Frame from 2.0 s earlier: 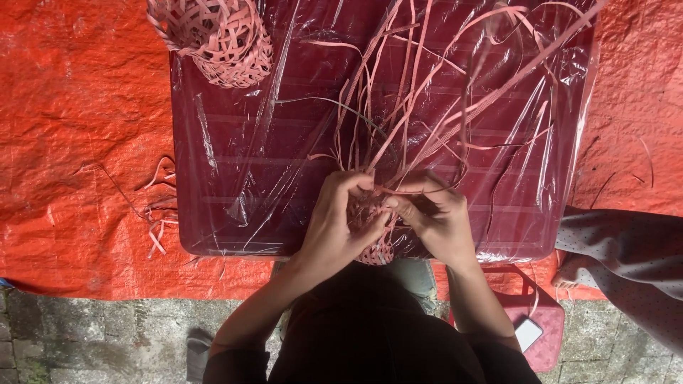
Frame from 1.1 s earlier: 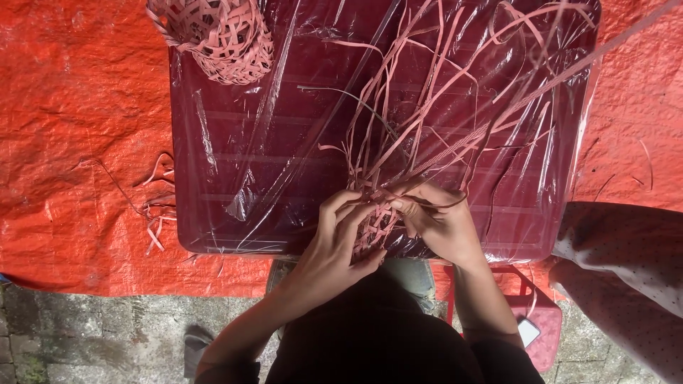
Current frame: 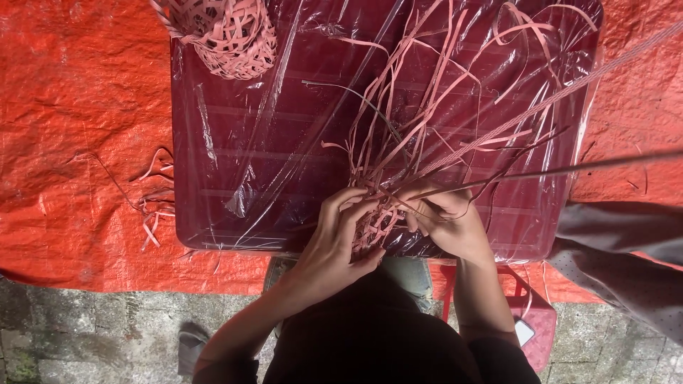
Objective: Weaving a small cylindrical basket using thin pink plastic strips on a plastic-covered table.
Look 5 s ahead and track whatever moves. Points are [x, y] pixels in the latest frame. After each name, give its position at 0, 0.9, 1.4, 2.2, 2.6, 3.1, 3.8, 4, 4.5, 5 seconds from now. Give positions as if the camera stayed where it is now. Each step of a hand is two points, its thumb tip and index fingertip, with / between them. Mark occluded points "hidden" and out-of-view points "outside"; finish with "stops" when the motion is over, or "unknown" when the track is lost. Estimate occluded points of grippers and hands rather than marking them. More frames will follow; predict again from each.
left hand: [380, 253]/[379, 205] [381, 249]/[372, 218] [375, 238]/[364, 211] [374, 236]/[371, 221] [371, 232]/[372, 224] [370, 232]/[374, 223] [370, 233]/[372, 233] [369, 233]/[372, 234] [372, 234]/[377, 233] [368, 231]/[375, 222]
right hand: [403, 201]/[396, 207] [397, 199]/[386, 203] [401, 197]/[389, 204] [395, 193]/[385, 203] [398, 194]/[386, 200] [392, 192]/[384, 201] [395, 199]/[386, 210] [394, 203]/[384, 210] [391, 197]/[378, 206] [391, 194]/[385, 193]

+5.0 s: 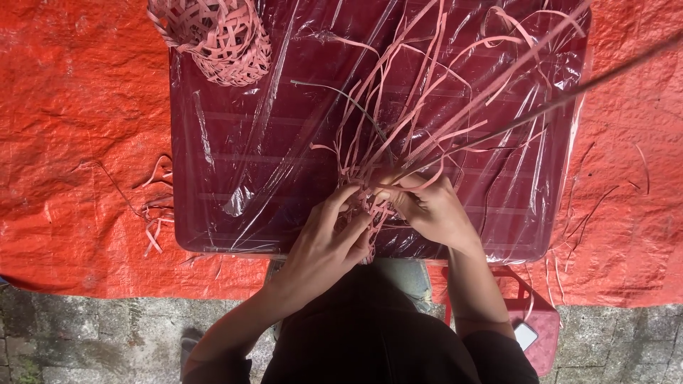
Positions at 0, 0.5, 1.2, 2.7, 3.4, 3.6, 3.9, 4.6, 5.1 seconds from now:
partly woven pink basket with long loose strips: [367, 215] [368, 216] [366, 215] [360, 217] [363, 219] [363, 218] [364, 217] [357, 208] [355, 203]
left hand: [360, 231]/[366, 221] [359, 234]/[367, 228] [360, 233]/[367, 227] [359, 236]/[351, 219] [358, 239]/[352, 224] [358, 240]/[352, 223] [356, 238]/[349, 223] [345, 236]/[361, 219] [346, 227]/[355, 221]
right hand: [381, 193]/[376, 193] [385, 191]/[377, 203] [384, 199]/[374, 211] [385, 204]/[381, 208] [387, 207]/[381, 215] [388, 207]/[380, 214] [385, 201]/[379, 208] [387, 201]/[381, 201] [385, 202]/[375, 199]

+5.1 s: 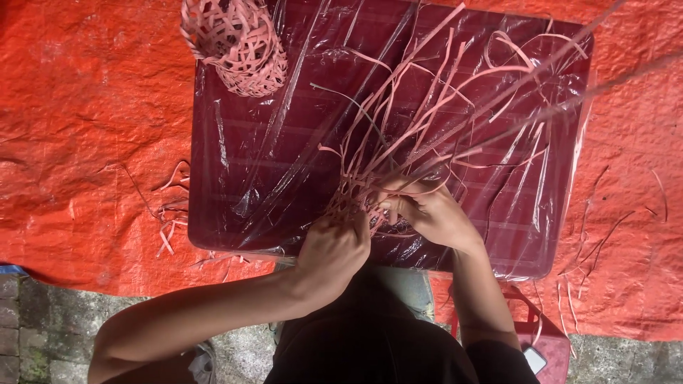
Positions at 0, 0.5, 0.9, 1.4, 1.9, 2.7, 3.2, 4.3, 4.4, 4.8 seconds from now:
left hand: [346, 229]/[355, 224] [347, 230]/[356, 226] [348, 229]/[356, 227] [352, 232]/[361, 211] [347, 230]/[355, 228] [346, 237]/[362, 229] [359, 234]/[364, 217] [362, 241]/[365, 217] [359, 254]/[355, 228] [355, 260]/[336, 226]
right hand: [384, 206]/[374, 203] [382, 206]/[370, 204] [379, 208]/[359, 199] [390, 208]/[378, 208] [387, 203]/[378, 205] [393, 202]/[382, 201] [391, 203]/[386, 201] [376, 211]/[368, 201] [375, 212]/[364, 198] [370, 219]/[357, 208]

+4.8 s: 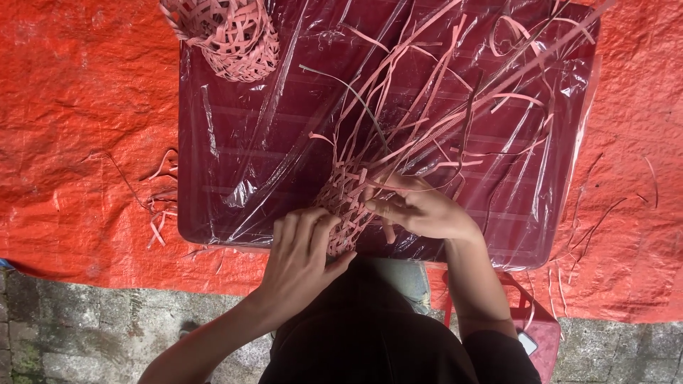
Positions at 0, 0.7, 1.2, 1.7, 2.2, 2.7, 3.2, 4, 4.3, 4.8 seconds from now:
left hand: [353, 254]/[334, 220] [334, 243]/[343, 226] [332, 242]/[339, 225] [342, 230]/[335, 205] [338, 231]/[336, 209] [337, 224]/[337, 210] [337, 222]/[340, 207] [338, 222]/[340, 206] [338, 223]/[341, 203] [337, 222]/[344, 200]
right hand: [370, 212]/[356, 201] [366, 205]/[357, 196] [365, 203]/[358, 194] [357, 200]/[349, 195] [368, 206]/[355, 190] [362, 205]/[356, 185] [359, 205]/[358, 202] [354, 198]/[344, 183] [349, 196]/[351, 213] [356, 198]/[352, 187]

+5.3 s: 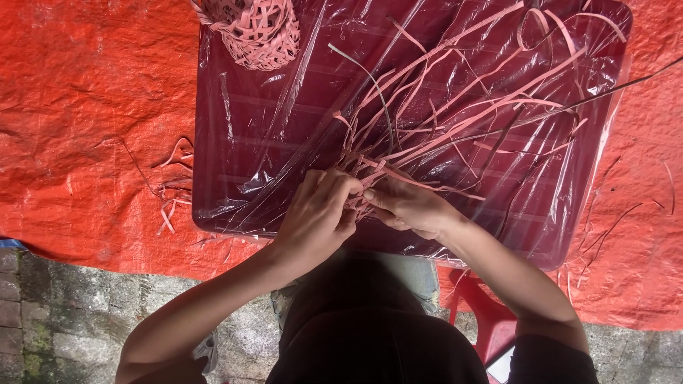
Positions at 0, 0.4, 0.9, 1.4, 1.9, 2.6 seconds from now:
left hand: [350, 217]/[359, 191] [349, 217]/[360, 193] [350, 218]/[363, 198] [352, 226]/[363, 189] [355, 227]/[371, 189] [356, 229]/[375, 191]
right hand: [364, 191]/[362, 200] [362, 187]/[365, 201] [368, 200]/[376, 212] [373, 203]/[371, 199] [372, 203]/[367, 193] [371, 201]/[363, 194]

